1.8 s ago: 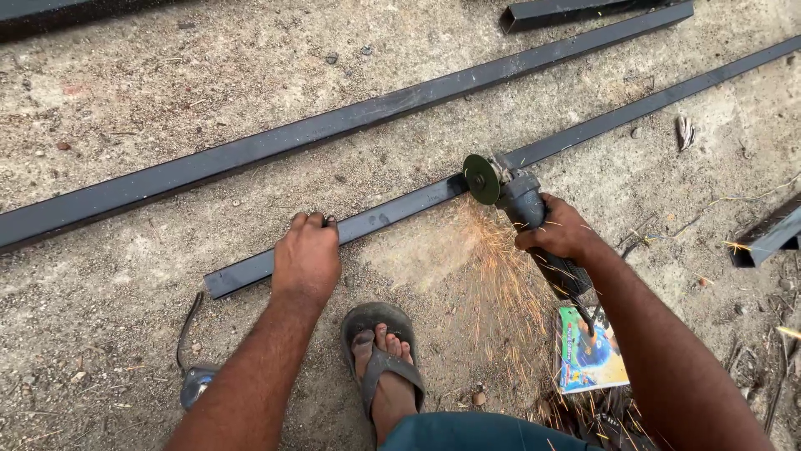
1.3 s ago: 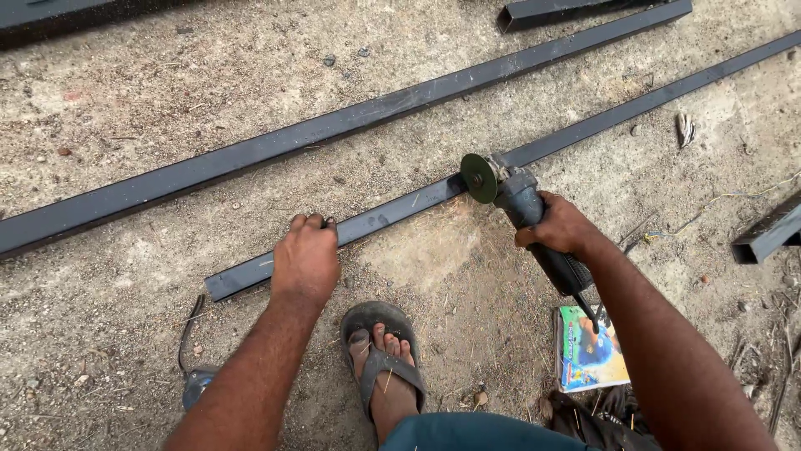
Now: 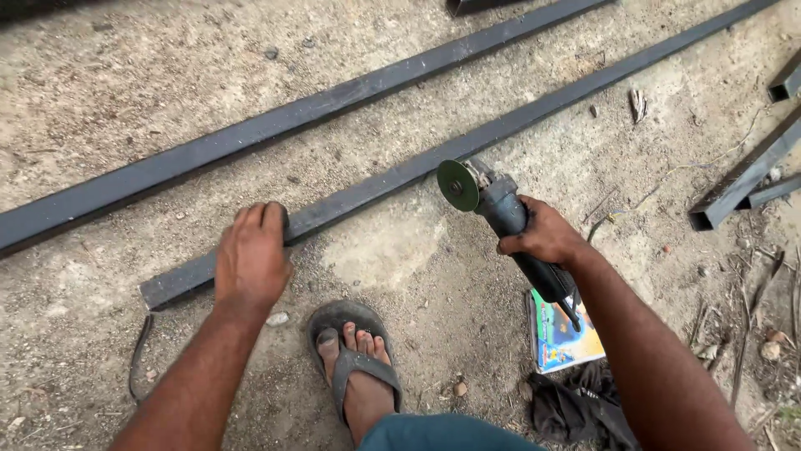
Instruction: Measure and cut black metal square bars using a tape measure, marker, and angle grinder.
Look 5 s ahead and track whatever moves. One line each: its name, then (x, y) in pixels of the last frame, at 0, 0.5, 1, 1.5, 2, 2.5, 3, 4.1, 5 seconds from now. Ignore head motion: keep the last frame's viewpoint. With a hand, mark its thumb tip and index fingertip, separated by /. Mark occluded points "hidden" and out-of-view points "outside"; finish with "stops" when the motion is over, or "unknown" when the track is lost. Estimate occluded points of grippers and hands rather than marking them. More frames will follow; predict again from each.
angle grinder with green disc: (506, 218) (503, 212) (496, 207) (492, 202) (491, 201) (493, 200) (491, 203) (485, 195) (502, 194)
long black square bar: (488, 133) (496, 138) (493, 136) (499, 136) (497, 138) (499, 137) (495, 135) (492, 139) (510, 130)
right hand: (503, 251)/(512, 207) (496, 245)/(509, 202) (490, 241)/(503, 202) (486, 236)/(498, 199) (487, 235)/(497, 202) (486, 235)/(499, 198) (487, 236)/(498, 201) (481, 227)/(495, 190) (494, 229)/(504, 190)

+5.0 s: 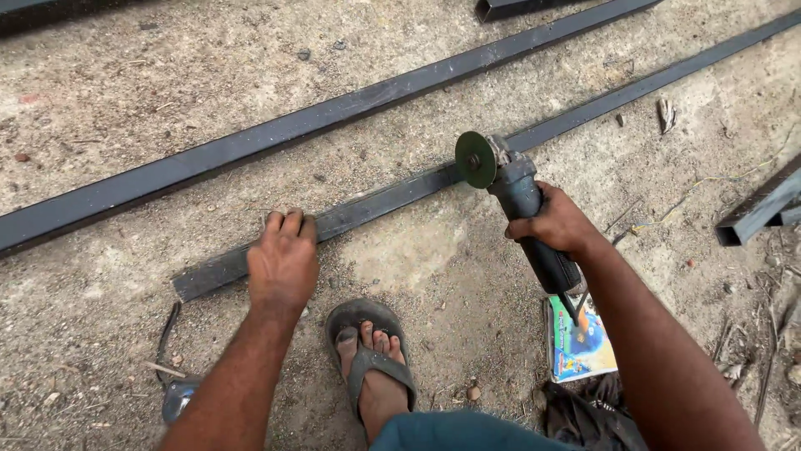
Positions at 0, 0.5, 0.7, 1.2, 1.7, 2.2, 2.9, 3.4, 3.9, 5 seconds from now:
angle grinder with green disc: (521, 200) (541, 208) (533, 217) (517, 225) (517, 221) (512, 218) (510, 214) (506, 208) (507, 206) (621, 130)
long black square bar: (532, 137) (551, 129) (545, 137) (536, 134) (534, 137) (532, 138) (528, 141) (528, 142) (528, 144) outside
left hand: (298, 249)/(304, 221) (315, 266)/(328, 240) (321, 265)/(329, 244) (309, 257)/(311, 227) (304, 252)/(314, 221) (306, 257)/(312, 222) (307, 261)/(313, 226) (307, 264)/(313, 228) (309, 260)/(314, 227) (303, 260)/(302, 238)
right hand: (512, 235)/(523, 197) (530, 242)/(544, 205) (526, 248)/(540, 207) (508, 255)/(525, 216) (506, 253)/(528, 208) (505, 248)/(518, 210) (503, 244)/(520, 204) (501, 239)/(517, 200) (502, 238)/(516, 201) (607, 160)/(631, 121)

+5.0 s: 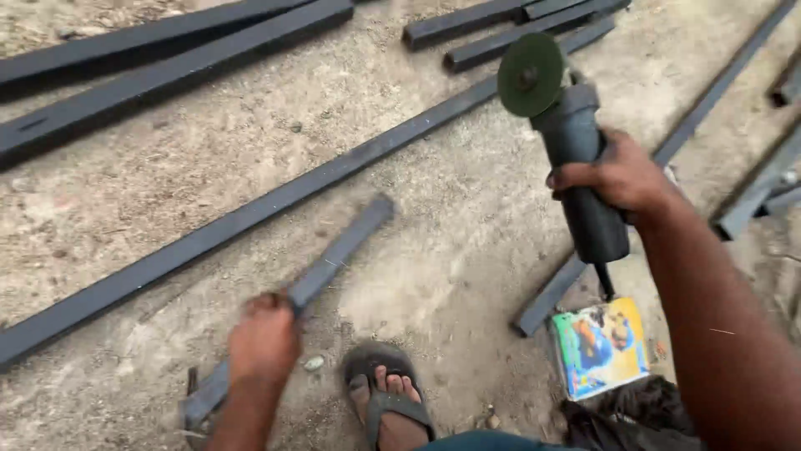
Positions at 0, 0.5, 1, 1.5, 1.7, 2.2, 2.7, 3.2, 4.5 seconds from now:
angle grinder with green disc: (572, 150) (666, 203) (714, 266) (729, 335) (694, 343) (684, 367) (686, 366) (699, 368) (609, 291)
long black square bar: (676, 140) (676, 140) (676, 140) (676, 140) (676, 140) (676, 140) (676, 140) (605, 209) (570, 127)
short black square bar piece: (298, 298) (289, 277) (281, 274) (269, 252) stops
left hand: (287, 316)/(285, 294) (274, 312)/(265, 287) (252, 326)/(234, 291) (360, 313)/(349, 277) (575, 412)/(576, 370) (628, 434)/(638, 418) (609, 357)/(589, 337) (538, 267)/(531, 257) (471, 182)/(470, 176)
right hand: (562, 181)/(581, 140) (636, 228)/(649, 205) (688, 280)/(688, 268) (700, 336)/(703, 329) (671, 347)/(662, 342) (661, 364)/(652, 364) (670, 361)/(660, 361) (675, 371)/(682, 371) (602, 298)/(597, 297)

